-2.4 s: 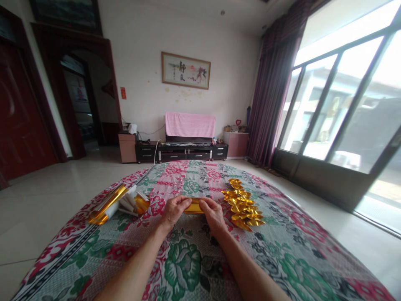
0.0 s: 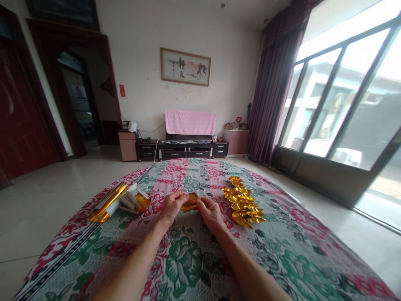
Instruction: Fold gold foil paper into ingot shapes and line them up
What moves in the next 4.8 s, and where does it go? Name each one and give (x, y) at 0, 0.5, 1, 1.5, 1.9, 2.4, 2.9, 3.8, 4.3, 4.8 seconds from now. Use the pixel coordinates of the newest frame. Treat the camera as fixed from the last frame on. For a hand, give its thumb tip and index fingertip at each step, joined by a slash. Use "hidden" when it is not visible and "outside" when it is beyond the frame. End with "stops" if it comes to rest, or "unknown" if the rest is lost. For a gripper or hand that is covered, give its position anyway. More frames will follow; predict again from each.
right hand: (197, 200)/(195, 203) (196, 200)/(194, 201) (196, 202)/(195, 206) (195, 203)/(193, 198) (195, 203)/(190, 199) (194, 203)/(190, 203) (191, 208)/(189, 205) (195, 203)/(192, 207) (198, 201)/(196, 206) (199, 200)/(197, 199)

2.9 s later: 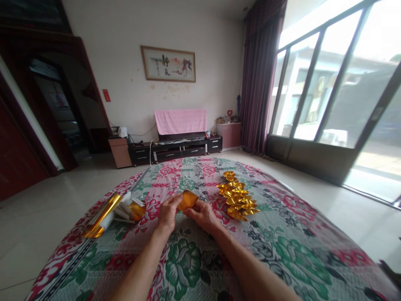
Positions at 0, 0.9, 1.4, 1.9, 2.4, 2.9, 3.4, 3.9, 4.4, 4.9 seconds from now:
gold foil sheet with white backing: (187, 201) (187, 202) (185, 204) (186, 205) (190, 209) (192, 207) (191, 207) (190, 209) (191, 213) (191, 213)
left hand: (183, 196)/(184, 194) (182, 196)/(182, 194) (180, 197)/(182, 195) (183, 199)/(185, 197) (188, 202)/(189, 203) (186, 203)/(187, 201) (185, 202)/(186, 201) (185, 203)/(186, 205) (186, 207)/(188, 208) (188, 207)/(189, 210)
right hand: (186, 210)/(184, 207) (190, 205)/(188, 208) (192, 202)/(191, 207) (193, 201)/(191, 200) (194, 201)/(192, 204) (198, 198)/(195, 200) (197, 197)/(194, 200) (197, 200)/(195, 202) (198, 205)/(197, 207) (198, 207)/(197, 210)

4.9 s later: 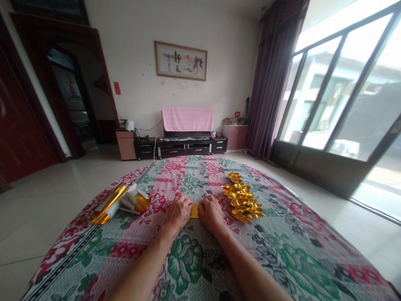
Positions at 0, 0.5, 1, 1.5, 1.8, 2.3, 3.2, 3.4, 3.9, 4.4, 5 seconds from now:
gold foil sheet with white backing: (195, 211) (195, 210) (195, 211) (195, 211) (195, 211) (195, 209) (193, 206) (193, 203) (195, 203) stops
left hand: (192, 205)/(192, 207) (195, 214)/(192, 208) (190, 216)/(192, 208) (184, 215)/(192, 208) (190, 217)/(192, 209) (186, 216)/(191, 201) (187, 210)/(191, 203) (189, 209)/(192, 205) (190, 204)/(192, 202) (189, 202)/(191, 202) (191, 208)/(195, 208)
right hand: (202, 205)/(201, 208) (199, 214)/(200, 208) (203, 215)/(200, 209) (204, 213)/(200, 209) (200, 215)/(201, 208) (202, 215)/(201, 201) (203, 211)/(199, 200) (202, 207)/(201, 194) (200, 203)/(199, 200) (201, 202)/(198, 199) (205, 208)/(201, 208)

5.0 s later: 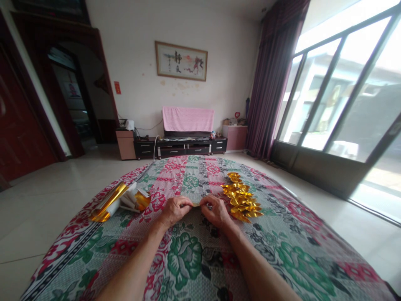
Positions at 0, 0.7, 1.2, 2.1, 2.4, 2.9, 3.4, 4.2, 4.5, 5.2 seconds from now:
left hand: (191, 206)/(194, 207) (191, 208)/(193, 213) (191, 205)/(193, 209) (191, 198)/(192, 203) (187, 196)/(186, 201) (190, 197)/(191, 200) (192, 198)/(194, 199) stops
right hand: (205, 207)/(201, 207) (202, 208)/(201, 214) (201, 206)/(201, 213) (203, 199)/(200, 203) (203, 204)/(198, 193) (201, 202)/(197, 203) (202, 198)/(203, 195) (203, 197)/(203, 191) (203, 196)/(203, 191) (204, 196)/(204, 197)

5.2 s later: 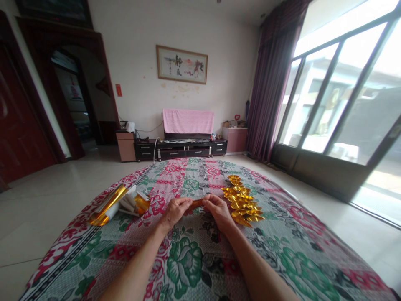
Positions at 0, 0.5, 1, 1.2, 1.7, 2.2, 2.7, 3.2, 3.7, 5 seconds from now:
left hand: (192, 200)/(195, 202) (193, 203)/(195, 199) (194, 203)/(195, 200) (196, 205)/(196, 201) (196, 204)/(197, 200) (193, 203)/(195, 200) (192, 202)/(193, 202) (191, 203)/(192, 204) (190, 205)/(191, 205) (191, 208)/(192, 210)
right hand: (204, 200)/(204, 200) (204, 199)/(204, 200) (205, 199)/(205, 199) (205, 199)/(206, 199) (205, 200)/(206, 199) (204, 200)/(205, 199) (203, 200)/(204, 201) (202, 202)/(202, 203) (202, 205)/(202, 201) (203, 208)/(200, 211)

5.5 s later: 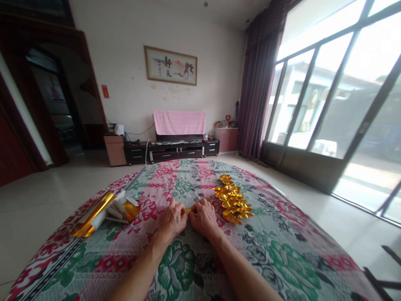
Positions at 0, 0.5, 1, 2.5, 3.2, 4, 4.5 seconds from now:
left hand: (186, 212)/(184, 212) (181, 213)/(183, 212) (177, 213)/(183, 214) (180, 212)/(184, 204) (180, 207)/(183, 206) (179, 206)/(180, 207) (179, 206)/(180, 208)
right hand: (193, 212)/(193, 212) (195, 212)/(192, 212) (197, 210)/(192, 212) (196, 211)/(193, 209) (198, 206)/(194, 204) (198, 205)/(197, 205) (198, 205)/(196, 208)

